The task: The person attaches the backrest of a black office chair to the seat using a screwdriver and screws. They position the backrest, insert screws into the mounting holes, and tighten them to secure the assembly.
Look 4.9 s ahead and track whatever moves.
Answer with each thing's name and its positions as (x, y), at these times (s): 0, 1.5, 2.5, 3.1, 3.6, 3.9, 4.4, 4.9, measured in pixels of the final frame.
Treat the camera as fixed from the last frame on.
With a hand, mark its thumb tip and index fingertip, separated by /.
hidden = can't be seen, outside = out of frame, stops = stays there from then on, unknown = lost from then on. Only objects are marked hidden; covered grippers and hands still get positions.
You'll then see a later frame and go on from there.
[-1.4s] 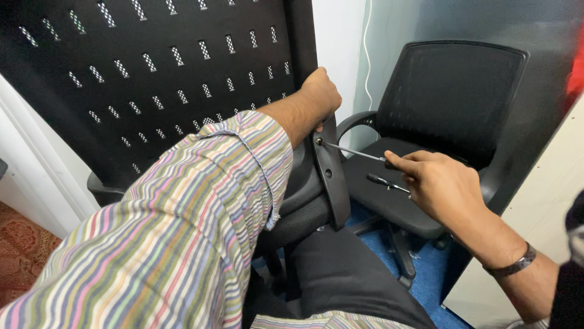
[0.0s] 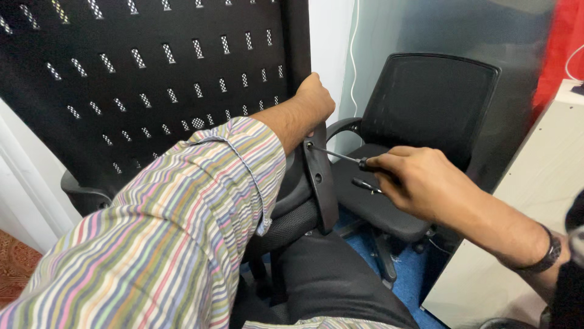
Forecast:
long black-handled screwdriver: (361, 163) (354, 173) (358, 178) (350, 188) (365, 169) (353, 182) (356, 175) (351, 185)
left hand: (304, 135)/(314, 117) (310, 136)/(319, 114) (309, 121)/(319, 104) (309, 122)/(319, 103) (306, 120)/(317, 98) (314, 114)/(320, 100) (303, 124)/(315, 99) (310, 108)/(319, 97)
right hand: (378, 180)/(370, 163) (371, 190)/(364, 168) (372, 192)/(362, 175) (366, 208)/(359, 182) (385, 188)/(381, 164) (367, 209)/(361, 174) (374, 198)/(362, 171) (358, 209)/(350, 177)

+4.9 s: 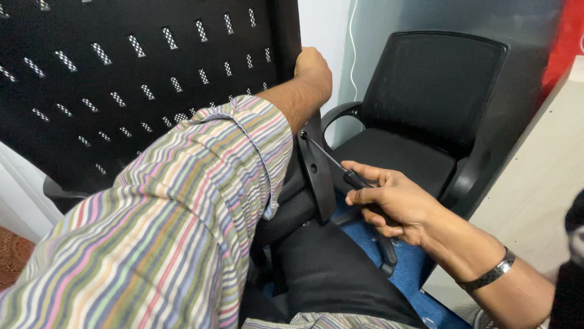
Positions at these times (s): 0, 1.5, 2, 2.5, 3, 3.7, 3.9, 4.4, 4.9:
long black-handled screwdriver: (347, 173) (371, 183) (379, 191) (349, 188) (233, 157) (220, 147) (220, 153) (209, 127) (188, 114)
small brass screw: hidden hidden hidden hidden hidden (339, 165) (339, 166) (326, 171) (312, 164)
left hand: (305, 93)/(314, 81) (379, 179)/(380, 185) (393, 187)/(388, 196) (347, 196)/(346, 196) (232, 159)/(205, 120) (217, 151)/(199, 118) (218, 155)/(202, 127) (210, 127)/(202, 119) (200, 110)/(186, 113)
right hand: (354, 197)/(346, 164) (395, 182)/(393, 186) (394, 189)/(397, 188) (365, 184)/(366, 181) (354, 167)/(354, 162) (343, 171)/(341, 166) (343, 172)/(341, 166) (332, 179)/(329, 173) (314, 167)/(312, 165)

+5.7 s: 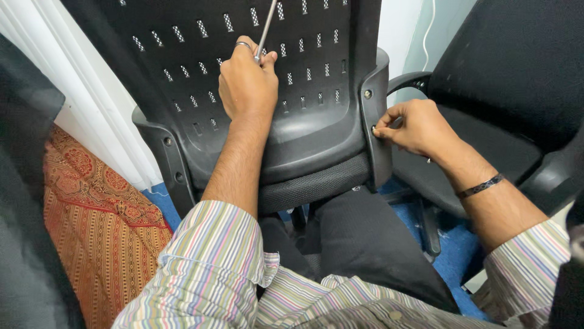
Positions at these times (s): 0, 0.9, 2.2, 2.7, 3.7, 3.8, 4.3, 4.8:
long black-handled screwdriver: (258, 57) (258, 57) (411, 151) (417, 158) (424, 167) (422, 166) (432, 166) (436, 163)
left hand: (271, 54)/(256, 60) (274, 54)/(257, 61) (295, 85)/(259, 52) (286, 47)/(263, 53) (243, 30)/(267, 48) (246, 30)/(270, 49) stops
right hand: (378, 133)/(379, 130) (378, 126)/(386, 122) (424, 165)/(406, 175) (430, 179)/(419, 171) (442, 193)/(445, 167) (440, 184)/(436, 167) (453, 182)/(446, 165) (473, 183)/(465, 167)

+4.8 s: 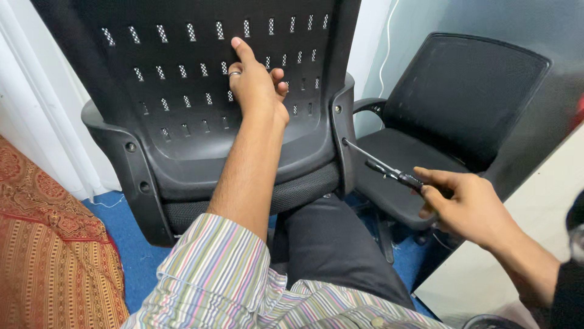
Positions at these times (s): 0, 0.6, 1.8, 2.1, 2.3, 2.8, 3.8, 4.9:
long black-handled screwdriver: (399, 175) (398, 174) (400, 187) stops
small brass screw: (345, 142) (345, 143) (357, 145) (359, 145) (358, 145) (359, 146) (351, 148) (349, 146)
left hand: (233, 38)/(254, 61) (251, 42)/(258, 61) (325, 118)/(338, 87) (339, 122)/(345, 85) (342, 122)/(354, 81) (344, 112)/(352, 82) (345, 91)/(351, 81) (348, 88)/(353, 79)
right hand: (430, 192)/(423, 178) (422, 187)/(416, 169) (422, 200)/(405, 196) (423, 219)/(423, 193) (418, 208)/(404, 199) (418, 204)/(417, 192) (417, 210)/(406, 192) (421, 203)/(407, 191)

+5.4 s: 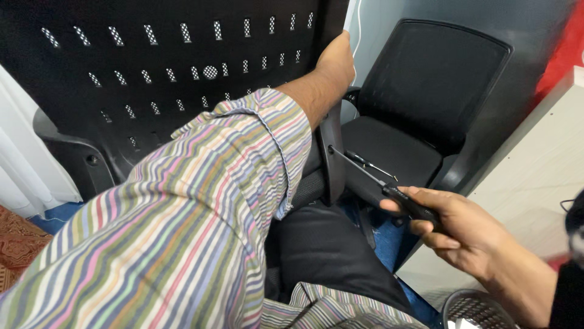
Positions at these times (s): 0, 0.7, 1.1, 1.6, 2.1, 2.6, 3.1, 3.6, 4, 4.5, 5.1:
long black-handled screwdriver: (384, 186) (378, 189) (380, 185) (385, 183) (384, 183) (384, 183) (374, 191) (350, 181) (367, 177) (368, 177) (374, 164)
left hand: (330, 87)/(336, 74) (330, 90)/(338, 75) (328, 82)/(336, 69) (328, 81)/(335, 69) (329, 86)/(334, 73) (324, 153)/(307, 130) (259, 111)/(239, 88) (261, 106)/(243, 90) (258, 103)/(242, 87) stops
right hand: (411, 188)/(395, 192) (391, 205)/(386, 188) (396, 217)/(392, 192) (412, 205)/(406, 186) (420, 175)/(399, 184) (405, 200)/(402, 186) (387, 225)/(384, 186) (360, 199)/(348, 179) (384, 187)/(375, 190) (378, 200)/(378, 177) (392, 183)/(389, 158)

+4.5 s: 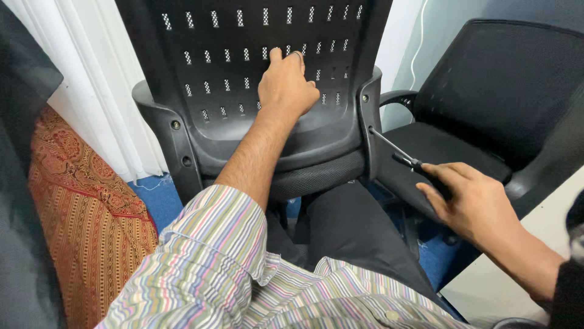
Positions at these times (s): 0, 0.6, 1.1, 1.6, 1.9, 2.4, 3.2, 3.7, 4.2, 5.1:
long black-handled screwdriver: (415, 164) (423, 151) (420, 162) (419, 158) (422, 155) (430, 163) (429, 175) (418, 183) (405, 181) (413, 173)
left hand: (312, 87)/(300, 73) (312, 87)/(299, 74) (314, 90)/(298, 80) (314, 89)/(299, 78) (316, 88)/(299, 80) (318, 90)/(300, 81) (331, 111)/(315, 93) (428, 164)/(418, 175) (411, 178)/(411, 191) (423, 167)/(423, 188)
right hand: (423, 188)/(426, 164) (441, 170)/(439, 145) (439, 188)/(436, 162) (436, 172)/(433, 161) (446, 157)/(440, 160) (450, 164)/(441, 155) (446, 190)/(439, 184) (425, 205)/(426, 189) (436, 203)/(432, 204) (444, 197)/(452, 194)

